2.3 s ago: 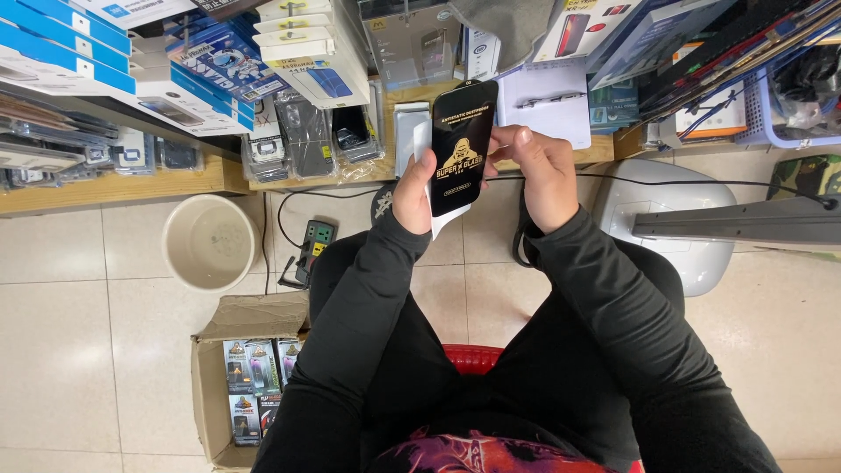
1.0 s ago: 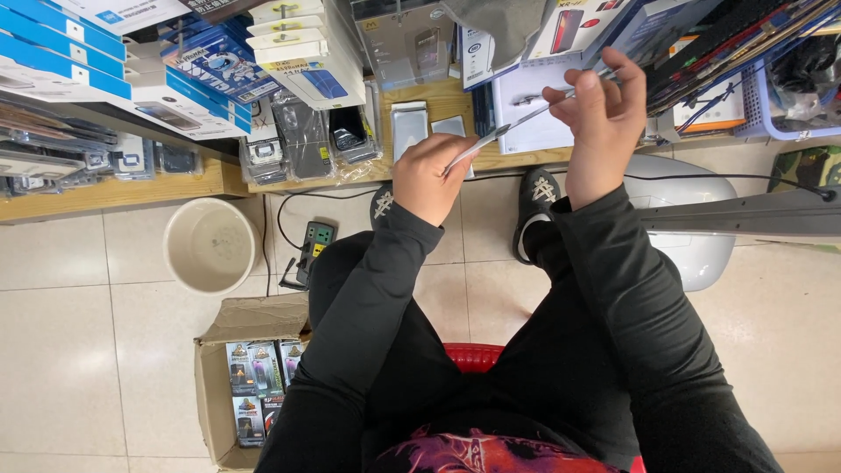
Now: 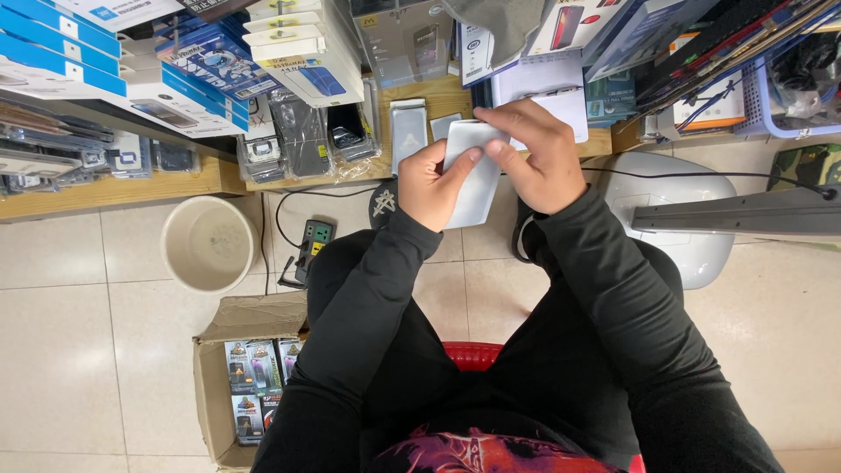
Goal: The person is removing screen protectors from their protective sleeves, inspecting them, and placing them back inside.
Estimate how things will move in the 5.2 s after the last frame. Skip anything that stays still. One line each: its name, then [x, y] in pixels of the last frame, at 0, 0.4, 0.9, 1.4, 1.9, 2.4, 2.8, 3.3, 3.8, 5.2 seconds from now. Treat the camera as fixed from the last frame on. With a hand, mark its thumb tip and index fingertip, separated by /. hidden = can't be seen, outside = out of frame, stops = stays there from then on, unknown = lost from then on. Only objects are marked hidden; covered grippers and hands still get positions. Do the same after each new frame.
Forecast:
black screen protector with gold logo: [473, 171] [452, 148] [446, 144] hidden hidden hidden hidden hidden hidden hidden
white translucent protective sleeve: [472, 173] [451, 148] [442, 142] [488, 176] [460, 177] [408, 141] [409, 122] [408, 137] stops
white translucent protective sleeve: [443, 127] [443, 127] [443, 127] [443, 127] [443, 127] [443, 127] [443, 127] [451, 138] [458, 161] [426, 152]
left hand: [475, 151]/[473, 160] [445, 118]/[442, 128] [429, 117]/[436, 121] [491, 160]/[472, 167] [461, 169]/[447, 167] [393, 155]/[387, 143] [416, 155]/[404, 141] [452, 169]/[452, 182] [462, 191]/[457, 194] [386, 114]/[492, 118]
right hand: [490, 140]/[478, 109] [452, 196]/[454, 186] [430, 200]/[429, 210] [520, 109]/[505, 135] [571, 78]/[542, 103] [515, 102]/[506, 118] [513, 105]/[504, 119] [516, 103]/[506, 119] [513, 97]/[506, 120] [454, 189]/[451, 206]

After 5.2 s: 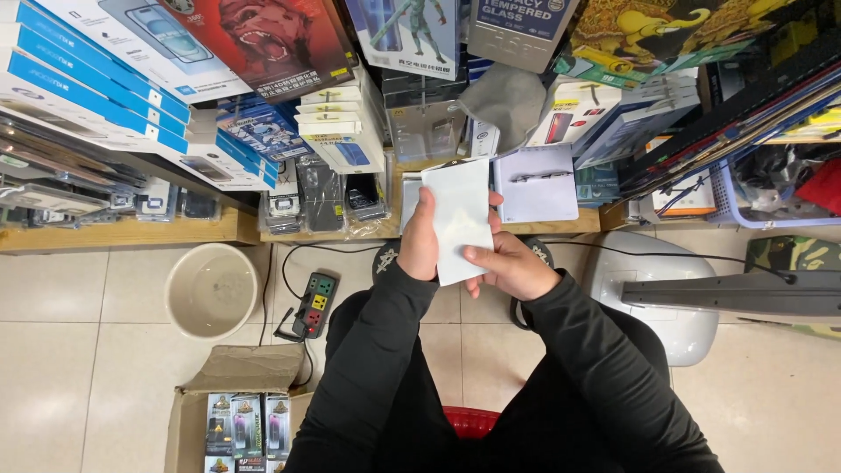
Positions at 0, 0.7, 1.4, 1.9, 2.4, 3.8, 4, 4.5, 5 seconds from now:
black screen protector with gold logo: [460, 217] [442, 199] [439, 192] [513, 261] [539, 219] [469, 240] stops
white translucent protective sleeve: [460, 221] [443, 214] [441, 223] [515, 288] [518, 301] [463, 263] stops
left hand: [414, 187]/[500, 196] [395, 176]/[486, 185] [397, 191]/[479, 199] [476, 236]/[550, 273] [492, 240]/[552, 272] [450, 223]/[490, 220] [448, 226]/[491, 219] stops
right hand: [464, 252]/[459, 267] [457, 264]/[454, 261] [454, 256]/[451, 254] [568, 221]/[495, 195] [608, 163]/[549, 141] [521, 213]/[497, 182] [522, 217]/[500, 185] [519, 221]/[500, 187] [517, 221]/[500, 185]

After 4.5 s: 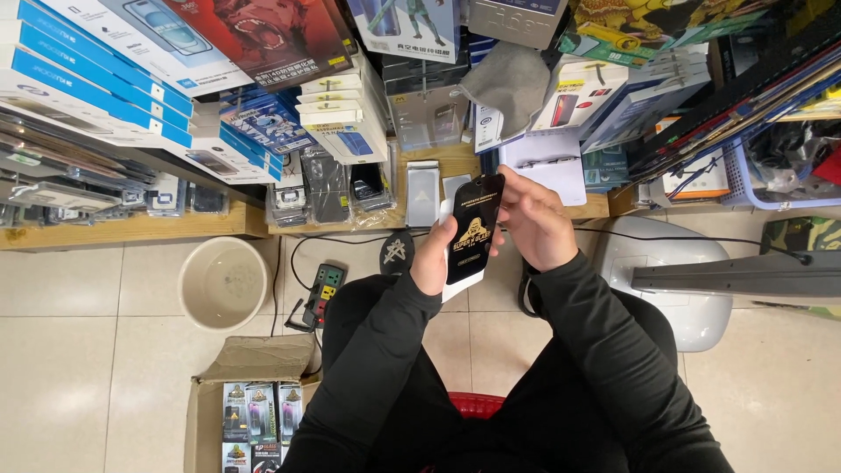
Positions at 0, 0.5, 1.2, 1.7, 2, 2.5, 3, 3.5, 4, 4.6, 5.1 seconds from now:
black screen protector with gold logo: [474, 229] [474, 230] [474, 228] [476, 231] [473, 225] [468, 225] [421, 193] [487, 240] [441, 197] [481, 241] [451, 210]
white translucent protective sleeve: [460, 252] [461, 255] [462, 254] [463, 256] [462, 251] [459, 248] [419, 216] [474, 262] [434, 221] [468, 256] [440, 226]
left hand: [452, 217]/[493, 205] [451, 217]/[494, 207] [453, 215]/[494, 202] [454, 219]/[492, 201] [451, 209]/[490, 198] [442, 200]/[475, 187] [389, 171]/[442, 161] [470, 209]/[498, 206] [403, 161]/[461, 151] [478, 204]/[501, 179] [419, 173]/[456, 145]
right hand: [522, 205]/[502, 172] [520, 206]/[502, 170] [519, 208]/[505, 169] [520, 208]/[509, 170] [512, 209]/[500, 164] [489, 244]/[461, 190] [443, 310]/[412, 264] [517, 218]/[489, 167] [442, 304]/[411, 259] [487, 242]/[465, 188] [459, 279]/[437, 222]

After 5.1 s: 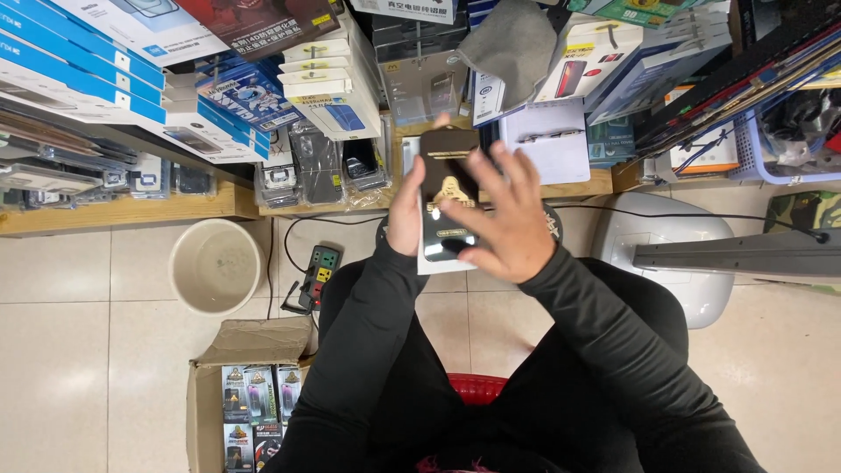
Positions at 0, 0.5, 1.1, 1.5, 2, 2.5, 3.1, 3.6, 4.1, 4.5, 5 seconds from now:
black screen protector with gold logo: [449, 192] [435, 188] [430, 187] [467, 216] [488, 235] [476, 216] [423, 166] [412, 163] [404, 167] [413, 172] [455, 200]
white translucent protective sleeve: [438, 209] [429, 207] [425, 205] [454, 232] [473, 246] [470, 228] [429, 185] [421, 184] [413, 190] [420, 194] [436, 209]
left hand: [414, 151]/[454, 119] [391, 148]/[429, 117] [390, 151]/[426, 116] [432, 179]/[457, 165] [464, 192]/[499, 177] [438, 174]/[476, 145] [374, 137]/[409, 102] [364, 140]/[373, 98] [348, 147]/[366, 106] [360, 149]/[372, 109] [439, 174]/[438, 124]
right hand: [458, 266]/[434, 204] [438, 307]/[405, 262] [447, 299]/[409, 261] [464, 255]/[431, 207] [502, 226]/[474, 161] [510, 199]/[499, 132] [486, 220]/[456, 171] [458, 282]/[430, 230] [471, 263]/[458, 204] [456, 283]/[432, 231] [471, 287]/[441, 240]

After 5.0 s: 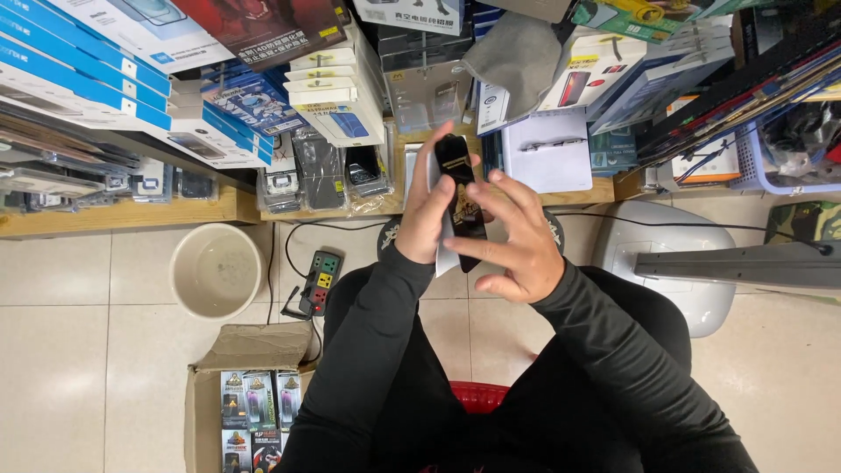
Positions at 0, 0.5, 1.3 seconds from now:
black screen protector with gold logo: [460, 204] [497, 215] [552, 194]
white translucent protective sleeve: [440, 213] [480, 225] [442, 185]
left hand: [444, 178]/[443, 127] [512, 215]/[498, 149] [466, 188]/[432, 132]
right hand: [476, 292]/[445, 244] [543, 203]/[511, 154] [609, 144]/[554, 111]

